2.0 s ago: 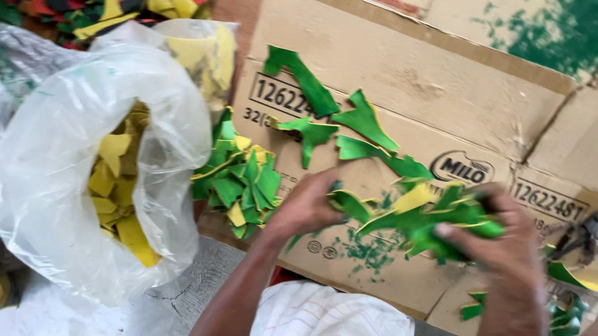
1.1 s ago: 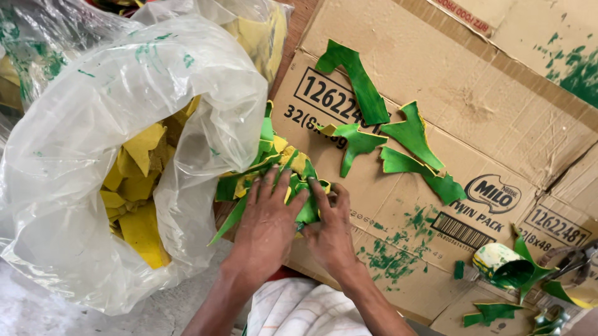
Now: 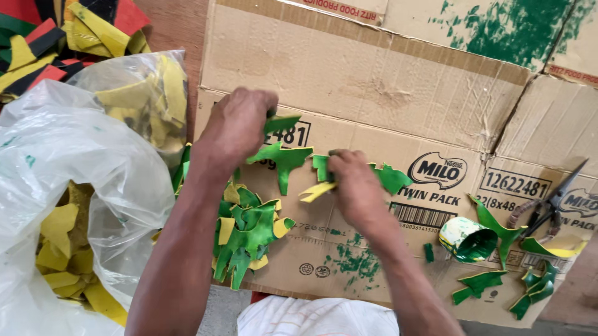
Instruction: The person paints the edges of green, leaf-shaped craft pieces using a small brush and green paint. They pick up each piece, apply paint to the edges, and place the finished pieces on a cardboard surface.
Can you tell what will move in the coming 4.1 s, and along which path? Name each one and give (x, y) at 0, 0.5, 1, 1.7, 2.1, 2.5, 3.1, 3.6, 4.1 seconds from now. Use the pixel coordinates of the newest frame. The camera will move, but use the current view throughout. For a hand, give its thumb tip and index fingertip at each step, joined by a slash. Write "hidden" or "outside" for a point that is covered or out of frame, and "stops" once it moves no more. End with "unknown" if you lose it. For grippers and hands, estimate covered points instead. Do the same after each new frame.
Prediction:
narrow green leaf strip: (551, 249) (551, 249) (551, 249) (551, 249) (551, 249) (551, 249) (551, 249) outside (445, 267)
green three-pronged piece with long pointed tip: (502, 231) (502, 231) (502, 231) (502, 231) (502, 231) (502, 231) (512, 219) (573, 222) (402, 267)
long hooked green piece: (278, 123) (252, 151) (285, 212) hidden hidden hidden hidden hidden hidden
green Y-shaped piece: (320, 189) (359, 185) (354, 202) hidden hidden hidden hidden hidden hidden
green T-shaped piece: (283, 160) (297, 155) (289, 231) hidden hidden hidden hidden hidden hidden
long jagged green piece: (381, 175) (380, 166) (365, 192) hidden hidden hidden hidden hidden hidden
left hand: (254, 125)/(266, 118) (285, 144)/(291, 140) (270, 236)/(273, 196) (248, 252)/(252, 205) (329, 267)/(353, 224) (502, 295)/(540, 270) (574, 261)/(570, 249) outside outside/(447, 329)
right hand: (336, 183)/(333, 168) (366, 195)/(370, 180) (345, 221)/(356, 183) (258, 249)/(262, 203) (325, 251)/(338, 216) (486, 280)/(494, 268) (586, 284)/(595, 270) outside (473, 325)/(481, 310)

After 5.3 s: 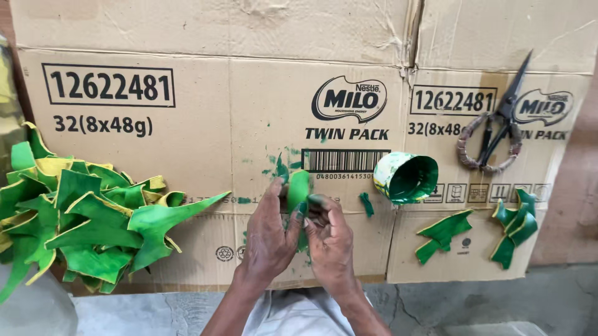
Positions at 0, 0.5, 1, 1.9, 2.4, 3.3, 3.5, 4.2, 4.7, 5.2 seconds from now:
narrow green leaf strip: (298, 191) (301, 156) (322, 120) (316, 105) (321, 108) (341, 131) (336, 128) (337, 132) (334, 122) (330, 131)
left hand: (297, 210)/(279, 177) (303, 174)/(306, 144) (319, 140)/(312, 112) (311, 129)/(310, 117) (315, 134)/(317, 113) (311, 148)/(309, 109) (314, 152)/(309, 112) (313, 174)/(317, 120) (311, 153)/(317, 110) (308, 159)/(312, 115)
right hand: (305, 219)/(309, 201) (308, 186)/(318, 166) (329, 139)/(348, 118) (327, 119)/(330, 108) (331, 120)/(337, 103) (342, 138)/(365, 125) (337, 140)/(359, 123) (341, 125)/(366, 104) (333, 130)/(357, 99) (328, 139)/(356, 112)

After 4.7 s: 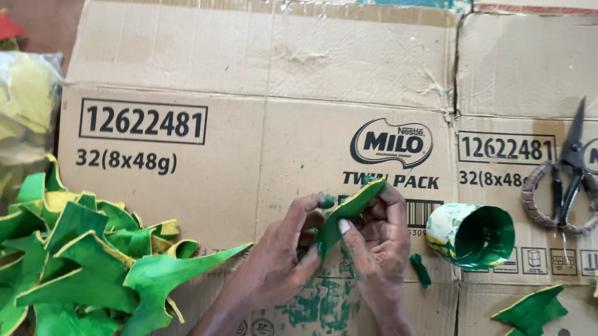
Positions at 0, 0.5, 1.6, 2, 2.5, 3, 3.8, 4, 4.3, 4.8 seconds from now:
narrow green leaf strip: (344, 215) (341, 221) (354, 224) (359, 232) (365, 244) (366, 242) (371, 241) (370, 244) (370, 244) (366, 221)
small green paint dabber: (420, 270) (420, 270) (420, 270) (420, 270) (462, 280) (578, 264) (550, 233) (550, 234) (545, 233) (525, 261)
left hand: (319, 253)/(324, 198) (314, 261)/(318, 204) (345, 245)/(342, 199) (355, 253)/(361, 217) (355, 251)/(365, 219) (355, 254)/(363, 216) (354, 249)/(373, 220) (357, 254)/(379, 221) (361, 254)/(379, 222) (342, 257)/(362, 231)
right hand: (345, 223)/(372, 186) (339, 234)/(371, 202) (357, 216)/(378, 188) (446, 287)/(475, 276) (442, 279)/(461, 264) (553, 265)/(562, 247) (528, 224)/(522, 216) (534, 227)/(530, 215) (532, 227)/(530, 214) (507, 244)/(517, 233)

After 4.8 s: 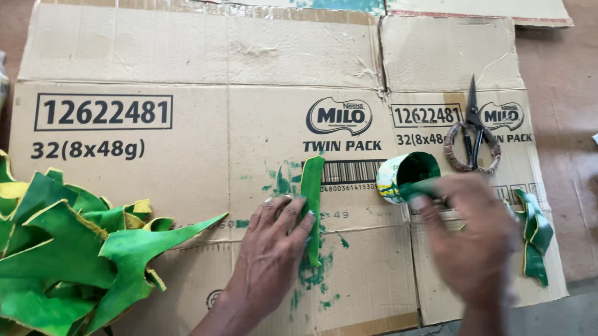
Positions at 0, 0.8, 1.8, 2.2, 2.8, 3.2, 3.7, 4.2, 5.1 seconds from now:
narrow green leaf strip: (311, 205) (333, 190) (310, 208) (312, 206) (310, 189) (321, 189) (321, 200) (320, 201) (319, 194)
small green paint dabber: (416, 190) (399, 209) (385, 226) (345, 218) (361, 208) (344, 203) (319, 168) (313, 155) (342, 161)
left hand: (295, 242)/(309, 214) (307, 230)/(314, 191) (317, 245)/(318, 207) (346, 295)/(360, 271) (333, 251)/(340, 211) (322, 263)/(332, 236) (312, 276)/(322, 248) (309, 272)/(317, 250) (313, 260)/(320, 226)
right hand: (412, 197)/(416, 187) (401, 214)/(413, 205) (386, 230)/(393, 219) (352, 222)/(354, 210) (367, 216)/(372, 203) (347, 212)/(349, 200) (324, 172)/(324, 164) (316, 158)/(312, 151) (347, 168)/(346, 155)

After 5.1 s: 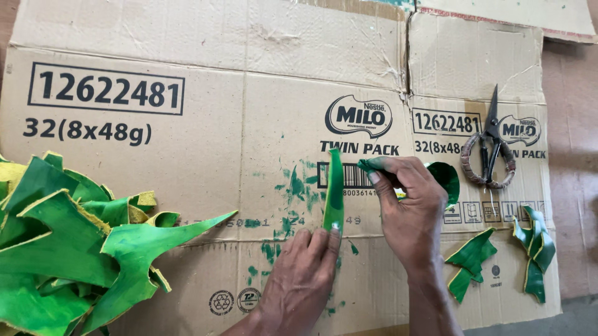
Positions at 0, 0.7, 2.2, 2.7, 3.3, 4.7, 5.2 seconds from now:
narrow green leaf strip: (335, 196) (335, 199) (333, 222) (332, 220) (336, 216) (332, 212) (332, 213)
small green paint dabber: (368, 165) (332, 170) (360, 216) (346, 259) (348, 172) (351, 173) (335, 181)
left hand: (324, 263)/(333, 230) (321, 263)/(331, 229) (325, 169)/(347, 175) (324, 172)/(345, 175) (314, 171)/(352, 138) (317, 183)/(313, 163) (313, 186)/(307, 165)
right hand: (371, 173)/(372, 160) (341, 172)/(334, 164) (368, 229)/(368, 218) (353, 264)/(347, 249) (356, 179)/(353, 164) (356, 179)/(353, 167) (346, 184)/(342, 174)

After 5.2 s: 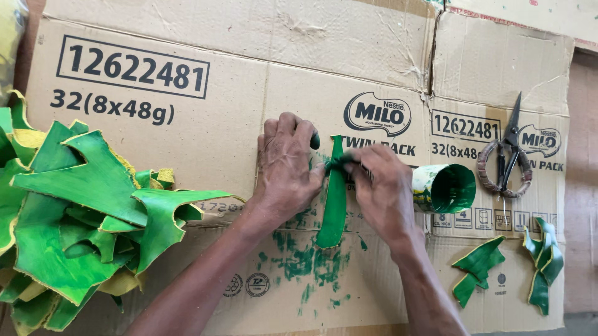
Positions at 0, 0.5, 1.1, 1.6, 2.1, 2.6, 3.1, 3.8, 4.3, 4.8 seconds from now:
narrow green leaf strip: (335, 194) (326, 190) (328, 193) (331, 194) (355, 174) (343, 158) (342, 151) (375, 141) outside outside
small green paint dabber: (339, 162) (336, 271) (299, 297) (325, 274) (381, 300) (391, 276) (403, 239) (462, 199) outside outside
left hand: (316, 166)/(312, 144) (313, 165)/(305, 142) (314, 163)/(307, 141) (314, 164)/(314, 139) (363, 246)/(369, 178) (328, 212)/(331, 143) (336, 198)/(317, 151) (368, 194)/(358, 132) outside outside
right hand: (351, 166)/(347, 156) (341, 274)/(334, 260) (318, 298)/(308, 286) (330, 280)/(333, 270) (385, 302)/(391, 291) (395, 282)/(403, 270) (410, 245)/(421, 231) (473, 210)/(481, 193) outside outside

